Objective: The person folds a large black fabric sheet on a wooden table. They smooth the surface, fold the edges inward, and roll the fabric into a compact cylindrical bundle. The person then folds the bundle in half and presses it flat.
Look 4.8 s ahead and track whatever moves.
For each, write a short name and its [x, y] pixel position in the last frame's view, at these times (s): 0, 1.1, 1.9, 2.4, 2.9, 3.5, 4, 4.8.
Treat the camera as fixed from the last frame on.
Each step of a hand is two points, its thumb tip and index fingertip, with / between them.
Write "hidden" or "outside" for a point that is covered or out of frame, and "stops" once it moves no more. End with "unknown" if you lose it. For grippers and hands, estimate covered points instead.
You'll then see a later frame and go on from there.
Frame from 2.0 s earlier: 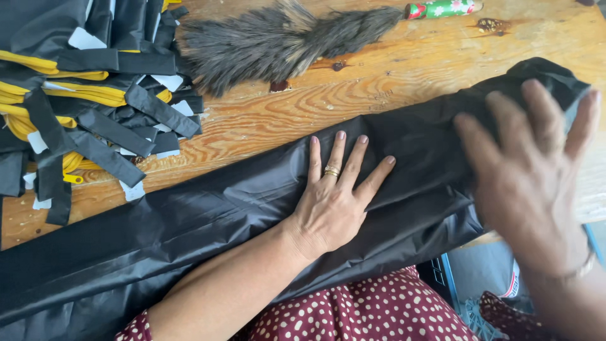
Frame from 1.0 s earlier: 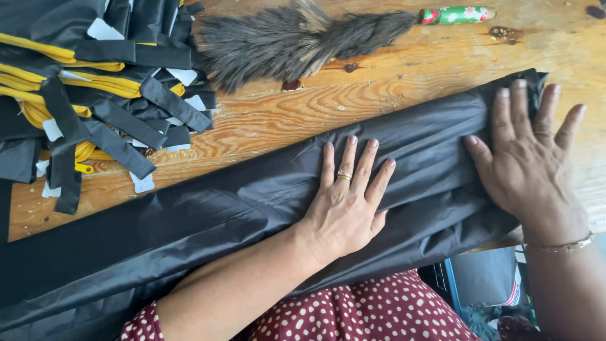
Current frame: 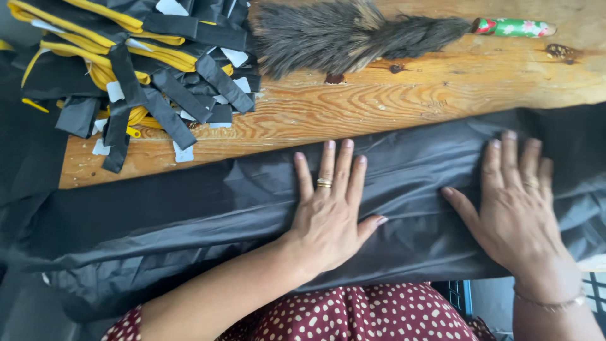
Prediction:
large black fabric sheet: [365, 208] [404, 210] [386, 211] [390, 210] [398, 209] [387, 205] [378, 182] [366, 167]
left hand: [386, 218]/[362, 156] [379, 209]/[369, 150] [378, 205]/[367, 148] [377, 205]/[366, 146] [363, 201]/[364, 211] [365, 207]/[380, 188] [360, 211]/[347, 217] [326, 235]/[308, 230]
right hand: [446, 192]/[497, 141] [454, 199]/[484, 145] [481, 176]/[518, 133] [441, 181]/[443, 139] [410, 186]/[394, 126] [443, 183]/[455, 151] [455, 170]/[446, 171] [428, 189]/[426, 170]

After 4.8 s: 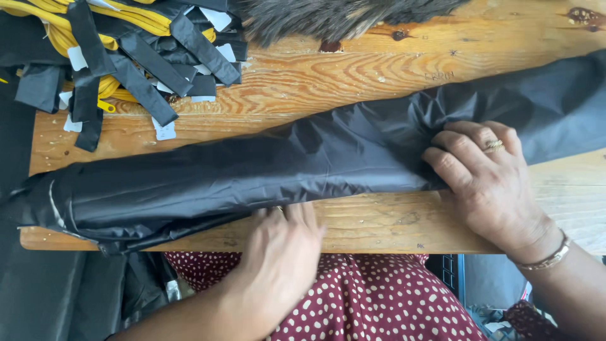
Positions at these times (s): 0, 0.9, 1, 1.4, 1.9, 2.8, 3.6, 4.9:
large black fabric sheet: [365, 152] [364, 141] [363, 139] [366, 143] [366, 149] [362, 139] [358, 143] [369, 151]
left hand: [321, 224]/[302, 219] [296, 153]/[316, 108] [303, 161]/[318, 107] [313, 159]/[332, 124] [313, 165]/[327, 137] [286, 164]/[310, 137] [274, 160]/[300, 137] [242, 152]/[258, 133]
right hand: [430, 175]/[429, 154] [365, 223]/[368, 181] [368, 222]/[367, 184] [366, 203]/[389, 201] [470, 161]/[459, 132] [518, 96]/[485, 84] [532, 132]/[506, 96] [436, 122]/[463, 70]

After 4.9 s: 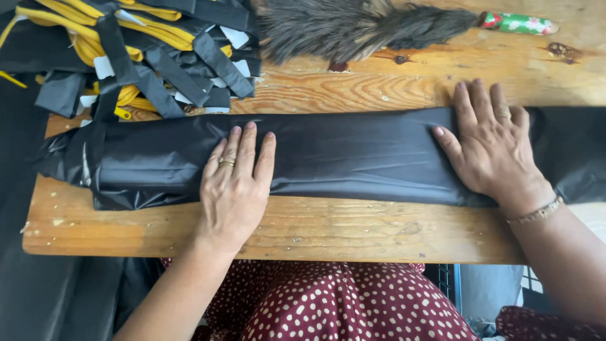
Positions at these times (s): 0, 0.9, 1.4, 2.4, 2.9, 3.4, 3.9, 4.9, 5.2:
large black fabric sheet: [374, 156] [366, 173] [366, 168] [368, 172] [380, 161] [373, 180] [373, 180] [351, 192] [327, 216]
left hand: [255, 154]/[271, 136] [315, 162]/[270, 113] [415, 178]/[384, 118] [297, 197]/[282, 132] [278, 160]/[286, 148] [287, 234]/[309, 207] [372, 181]/[336, 161] [390, 196]/[343, 166] [348, 216]/[304, 197]
right hand: [435, 131]/[460, 85] [431, 152]/[463, 105] [430, 152]/[466, 106] [440, 199]/[447, 113] [473, 172]/[499, 147] [493, 203]/[481, 190] [432, 169]/[452, 138] [447, 173]/[458, 160] [437, 257]/[429, 192]

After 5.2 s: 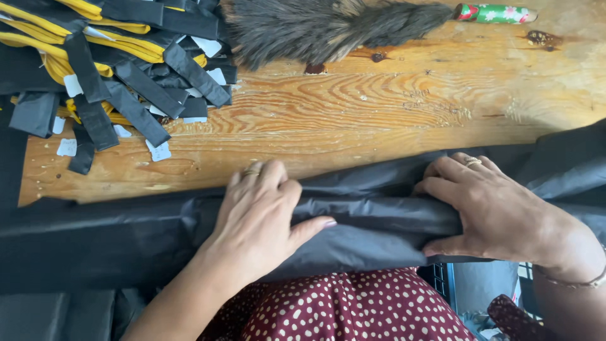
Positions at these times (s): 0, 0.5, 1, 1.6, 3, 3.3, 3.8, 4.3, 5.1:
large black fabric sheet: [312, 223] [272, 200] [269, 202] [270, 199] [231, 200] [216, 204] [200, 214] [196, 210] [198, 210]
left hand: [331, 222]/[287, 205] [372, 176]/[333, 173] [320, 170]/[317, 169] [369, 190]/[343, 147] [361, 176]/[337, 166] [344, 174]/[320, 167] [376, 168]/[346, 161] [372, 156]/[335, 158] [373, 153]/[335, 159]
right hand: [425, 258]/[415, 193] [346, 218]/[356, 182] [397, 233]/[408, 192] [401, 208]/[421, 204] [422, 208]/[448, 180] [426, 213]/[419, 157] [405, 195]/[434, 175] [487, 204]/[462, 156] [513, 156]/[470, 132]

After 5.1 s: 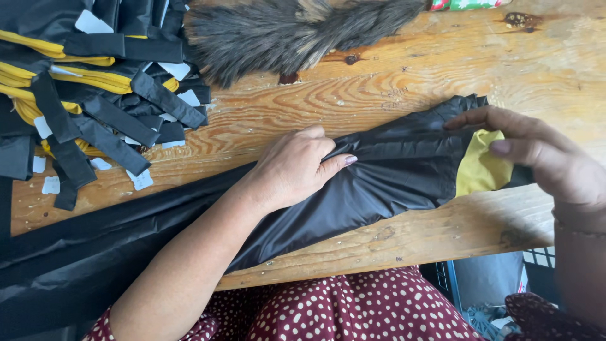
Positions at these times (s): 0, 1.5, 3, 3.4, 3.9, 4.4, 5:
large black fabric sheet: [180, 235] [189, 227] [182, 232] [192, 226] [198, 225] [205, 224] [206, 224]
left hand: [352, 158]/[316, 167] [352, 162]/[332, 158] [354, 159]/[339, 157] [351, 157]/[337, 156] [306, 171]/[309, 168] [327, 162]/[308, 162] [322, 151]/[306, 153]
right hand: [493, 150]/[450, 125] [465, 135]/[489, 106] [368, 192]/[377, 129] [356, 183]/[358, 127] [356, 185]/[359, 127] [378, 157]/[377, 118] [375, 182]/[393, 112]

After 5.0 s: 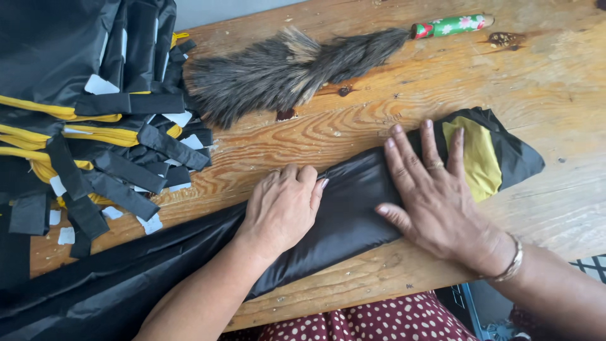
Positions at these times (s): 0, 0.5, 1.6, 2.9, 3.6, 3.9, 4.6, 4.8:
large black fabric sheet: [213, 265] [208, 267] [213, 269] [218, 267] [221, 287] [217, 292] [221, 286] [246, 279]
left hand: [322, 182]/[306, 184] [319, 178]/[300, 183] [293, 202]/[266, 204] [291, 196]/[265, 197] [293, 211]/[267, 213] [292, 213]/[264, 217] [304, 203]/[279, 207] [323, 203]/[299, 207]
right hand: [374, 212]/[386, 142] [403, 167]/[408, 112] [414, 149]/[439, 120] [428, 134]/[440, 113] [429, 132]/[450, 125] [379, 210]/[383, 143] [402, 164]/[430, 94] [334, 240]/[322, 180]

